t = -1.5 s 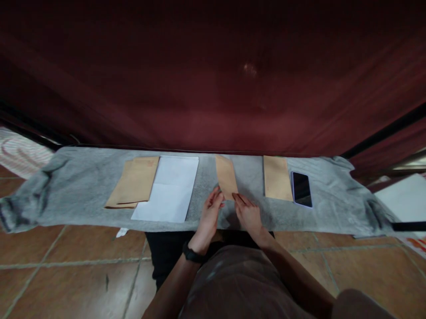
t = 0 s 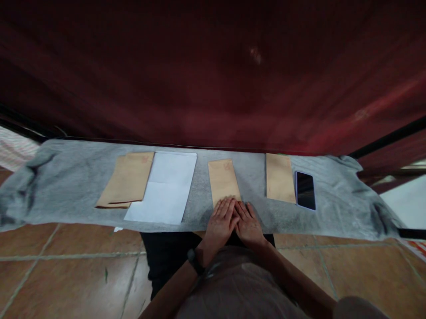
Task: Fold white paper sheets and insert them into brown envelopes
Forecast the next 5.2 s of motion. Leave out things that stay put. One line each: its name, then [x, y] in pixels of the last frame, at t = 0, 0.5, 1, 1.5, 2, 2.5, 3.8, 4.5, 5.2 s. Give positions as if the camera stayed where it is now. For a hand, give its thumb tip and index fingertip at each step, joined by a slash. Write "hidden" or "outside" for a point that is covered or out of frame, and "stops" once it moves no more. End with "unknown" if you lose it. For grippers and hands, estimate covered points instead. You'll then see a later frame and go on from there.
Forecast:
left hand: [235, 217]/[234, 200] [235, 210]/[230, 192] [236, 178]/[232, 167] [236, 199]/[235, 186] [232, 230]/[233, 209] [231, 232]/[231, 207] [218, 229]/[219, 208] [224, 229]/[224, 209] [228, 223]/[228, 208]
right hand: [233, 220]/[229, 206] [237, 221]/[235, 206] [237, 221]/[234, 204] [237, 221]/[235, 205] [238, 221]/[236, 206] [230, 225]/[228, 208] [225, 223]/[223, 209] [239, 219]/[238, 205] [241, 203]/[238, 199]

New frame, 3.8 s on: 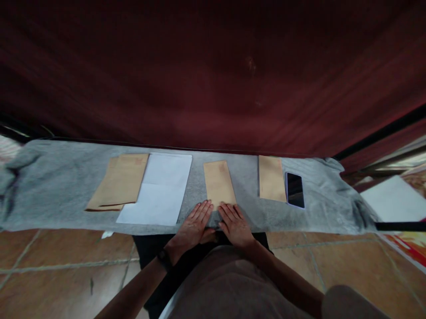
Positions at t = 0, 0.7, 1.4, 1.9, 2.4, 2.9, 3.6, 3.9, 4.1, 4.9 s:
left hand: [213, 229]/[214, 208] [219, 229]/[220, 209] [224, 223]/[223, 208] [223, 206]/[224, 199] [218, 200]/[220, 207] [218, 210]/[221, 219] [227, 217]/[226, 204] [229, 203]/[230, 192] [229, 192]/[231, 181] [229, 203]/[231, 192]
right hand: [220, 223]/[218, 209] [234, 219]/[233, 205] [236, 203]/[233, 199] [230, 203]/[228, 198] [231, 203]/[231, 196] [231, 205]/[231, 198] [232, 216]/[226, 206] [228, 222]/[224, 212] stops

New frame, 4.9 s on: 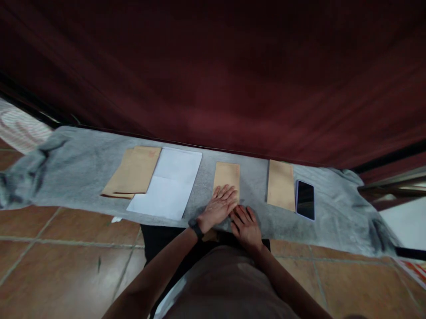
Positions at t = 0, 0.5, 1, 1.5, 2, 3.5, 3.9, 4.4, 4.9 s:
left hand: [235, 205]/[238, 194] [224, 231]/[227, 212] [224, 234]/[227, 214] [220, 234]/[222, 214] [218, 231]/[220, 213] [216, 223]/[225, 211] [217, 222]/[225, 211] [229, 211]/[230, 198] [237, 192]/[238, 180]
right hand: [232, 223]/[229, 212] [233, 223]/[228, 212] [235, 225]/[231, 212] [240, 227]/[236, 212] [234, 230]/[230, 214] [237, 211]/[239, 211] [233, 221]/[228, 212] [230, 226]/[227, 211] [229, 226]/[226, 209]

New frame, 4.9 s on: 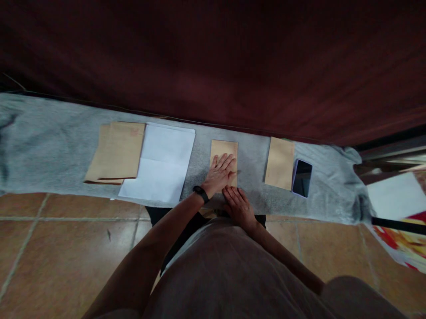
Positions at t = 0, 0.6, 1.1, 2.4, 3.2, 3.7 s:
left hand: [234, 174]/[236, 161] [238, 162]/[238, 150] [231, 188]/[234, 176] [219, 208]/[222, 192] [220, 211]/[222, 194] [221, 213]/[223, 194]
right hand: [226, 205]/[223, 191] [226, 205]/[223, 191] [226, 205]/[223, 193] [221, 182]/[220, 168] [226, 160]/[230, 149] [227, 195]/[226, 181]

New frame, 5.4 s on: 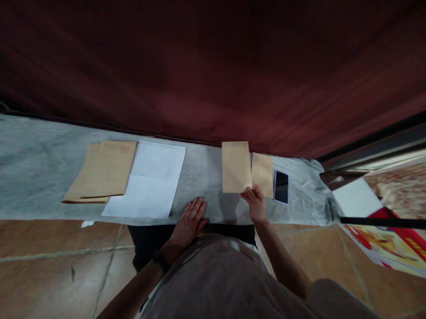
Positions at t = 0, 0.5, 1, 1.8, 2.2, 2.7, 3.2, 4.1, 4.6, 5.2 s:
brown paper envelope: [236, 167] [262, 173] [262, 175] stops
white paper sheet: [150, 178] [150, 178] [150, 178] [150, 178] [149, 180] [160, 193] [203, 184] [206, 183] stops
left hand: [205, 219]/[206, 204] [204, 219]/[206, 204] [204, 219]/[207, 204] [201, 219]/[206, 206] [179, 210]/[166, 198] [184, 211]/[186, 208] [215, 215]/[210, 200] [207, 198]/[198, 184] [210, 178]/[209, 166] [189, 175]/[190, 167]
right hand: [248, 190]/[250, 187] [270, 192]/[275, 191] [266, 192]/[272, 186] [254, 172]/[264, 162] [229, 192]/[230, 179] [221, 195]/[219, 187] [230, 189]/[232, 180] [218, 199]/[219, 186] [214, 177]/[212, 167] [231, 175]/[232, 170]

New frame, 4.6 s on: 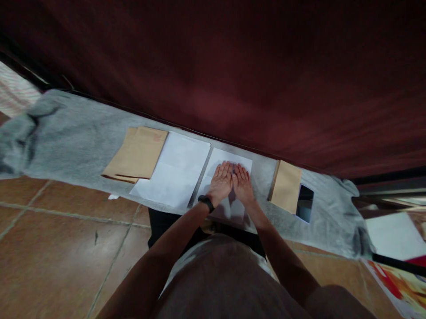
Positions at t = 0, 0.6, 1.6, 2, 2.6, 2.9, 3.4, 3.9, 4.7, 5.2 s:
white paper sheet: [227, 184] [228, 183] [261, 147] [230, 184] [225, 192] [225, 194] [228, 186] [227, 184] [227, 181] [225, 180]
left hand: [231, 178]/[231, 166] [210, 171]/[212, 163] [222, 146]/[217, 145] [208, 196]/[218, 191] [201, 221]/[218, 216] [206, 221]/[214, 218] [208, 193]/[207, 195] [207, 186]/[203, 186] [209, 174]/[205, 174] [209, 173]/[205, 173]
right hand: [235, 178]/[234, 167] [251, 179]/[253, 173] [283, 160]/[286, 157] [254, 206]/[249, 195] [245, 228]/[239, 212] [248, 226]/[242, 220] [249, 199]/[248, 201] [246, 191]/[245, 192] [246, 180]/[249, 180] [228, 185]/[230, 173]

